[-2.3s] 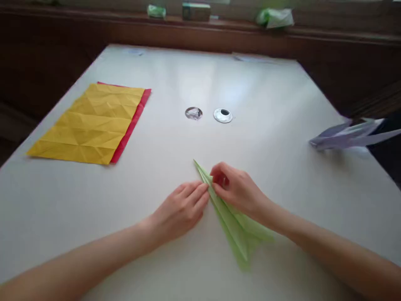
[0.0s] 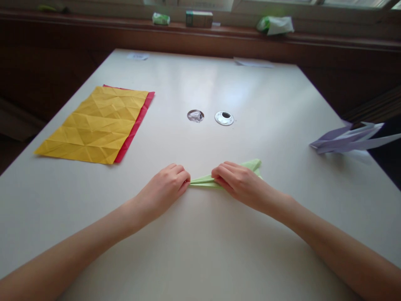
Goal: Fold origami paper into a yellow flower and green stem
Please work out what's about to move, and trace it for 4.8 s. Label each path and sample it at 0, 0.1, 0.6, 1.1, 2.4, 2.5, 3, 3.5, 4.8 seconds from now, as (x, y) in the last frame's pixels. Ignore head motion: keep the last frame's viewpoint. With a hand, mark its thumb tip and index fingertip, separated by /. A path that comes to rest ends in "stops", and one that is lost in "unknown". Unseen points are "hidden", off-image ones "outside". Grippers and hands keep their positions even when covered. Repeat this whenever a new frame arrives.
left hand: (188, 180)/(187, 187) (188, 181)/(187, 187) (184, 180)/(185, 187) (197, 187)/(195, 183) (201, 187)/(204, 188) (200, 186)/(203, 187) (201, 188)/(202, 186) (201, 185)/(201, 187) (185, 181)/(185, 187)
right hand: (220, 178)/(218, 184) (221, 178)/(218, 185) (221, 176)/(218, 182) (217, 178)/(214, 184) (217, 179)/(213, 186) (218, 179)/(213, 187) (214, 183)/(212, 190) (214, 184)/(212, 190) (215, 181)/(215, 188)

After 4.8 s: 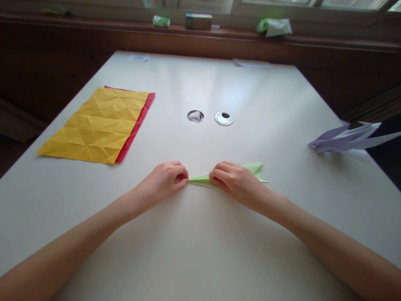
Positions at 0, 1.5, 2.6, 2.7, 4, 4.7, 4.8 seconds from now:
light green folded paper stem: (223, 177) (224, 178) (223, 178) (222, 178) (201, 166) (199, 168) (198, 168)
left hand: (185, 178)/(186, 184) (197, 178)/(197, 181) (198, 183)/(200, 187) (198, 183)/(199, 187) (194, 181)/(192, 182) (191, 182)/(190, 185) (192, 183)/(190, 186)
right hand: (214, 178)/(214, 185) (227, 174)/(229, 180) (232, 172)/(234, 178) (234, 171)/(238, 177) (213, 195)/(202, 193) (228, 167)/(218, 163) (218, 183)/(205, 177)

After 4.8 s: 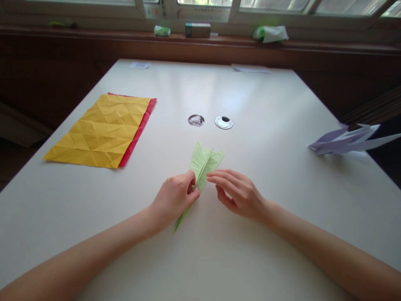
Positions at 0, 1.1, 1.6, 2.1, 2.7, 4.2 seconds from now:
light green folded paper stem: (200, 173) (208, 179) (208, 179) (210, 179) (204, 181) (194, 178)
left hand: (195, 187)/(193, 190) (204, 217)/(213, 213) (208, 228)/(219, 226) (189, 182)/(204, 173) (195, 179)/(201, 162) (182, 176)/(181, 177)
right hand: (220, 188)/(207, 182) (217, 188)/(213, 192) (218, 188)/(213, 191) (219, 189)/(214, 192) (219, 199)/(216, 199) (234, 172)/(230, 176)

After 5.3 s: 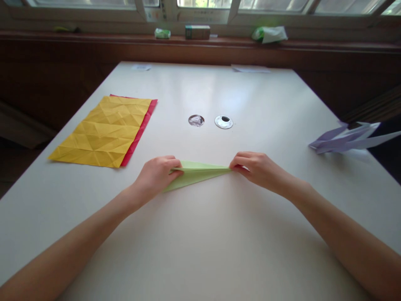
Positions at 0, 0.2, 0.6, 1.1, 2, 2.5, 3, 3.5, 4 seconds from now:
light green folded paper stem: (193, 173) (193, 172) (197, 170) (198, 170) (202, 127) (186, 157) (197, 160) (209, 171) (207, 176)
left hand: (182, 171)/(180, 174) (182, 170)/(181, 172) (183, 165)/(182, 166) (186, 166)/(184, 165) (164, 145)/(167, 141) (197, 172)/(205, 172) (204, 182)/(207, 180) (211, 192)/(209, 190) (205, 184)/(204, 191)
right hand: (238, 166)/(233, 172) (241, 164)/(236, 170) (245, 163)/(241, 169) (247, 162)/(243, 171) (235, 171)/(233, 164) (217, 203)/(213, 199) (214, 191)/(201, 193) (211, 198)/(202, 180) (213, 188)/(201, 179)

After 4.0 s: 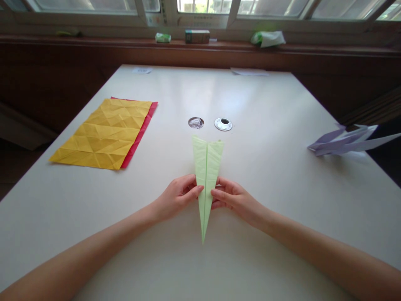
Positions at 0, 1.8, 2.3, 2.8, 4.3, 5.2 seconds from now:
light green folded paper stem: (206, 178) (326, 161) (356, 176) (357, 181) stops
yellow creased paper sheet: (107, 133) (107, 133) (107, 133) (107, 133) (207, 216) (213, 184)
left hand: (204, 186)/(203, 193) (180, 160)/(186, 161) (176, 171)/(179, 169) (151, 167)/(145, 150) (191, 215)/(196, 186) (188, 196)/(173, 160)
right hand: (212, 191)/(200, 182) (333, 179)/(348, 180) (375, 191)/(397, 197) (365, 198)/(344, 190) (245, 200)/(240, 191) (268, 202)/(256, 186)

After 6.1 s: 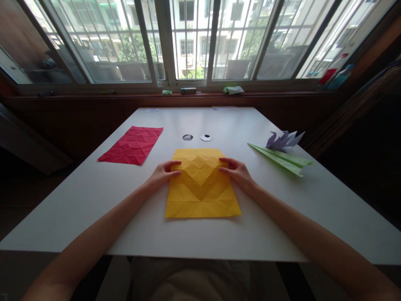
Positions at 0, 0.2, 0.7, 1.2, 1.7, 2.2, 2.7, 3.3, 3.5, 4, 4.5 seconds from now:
left hand: (182, 172)/(182, 163) (181, 171)/(181, 163) (180, 168)/(179, 161) (179, 169)/(180, 164) (181, 171)/(181, 166) (181, 170)/(181, 166) (181, 170)/(181, 163) (184, 170)/(183, 164) (184, 171)/(184, 167) (185, 171)/(185, 168) (187, 174)/(186, 170)
right hand: (221, 169)/(219, 160) (220, 169)/(220, 158) (221, 167)/(219, 164) (221, 167)/(219, 163) (220, 170)/(217, 166) (219, 170)/(216, 166) (218, 171)/(216, 167) (216, 175)/(214, 168) (216, 174)/(214, 168) (216, 173)/(213, 171) (219, 171)/(216, 170)

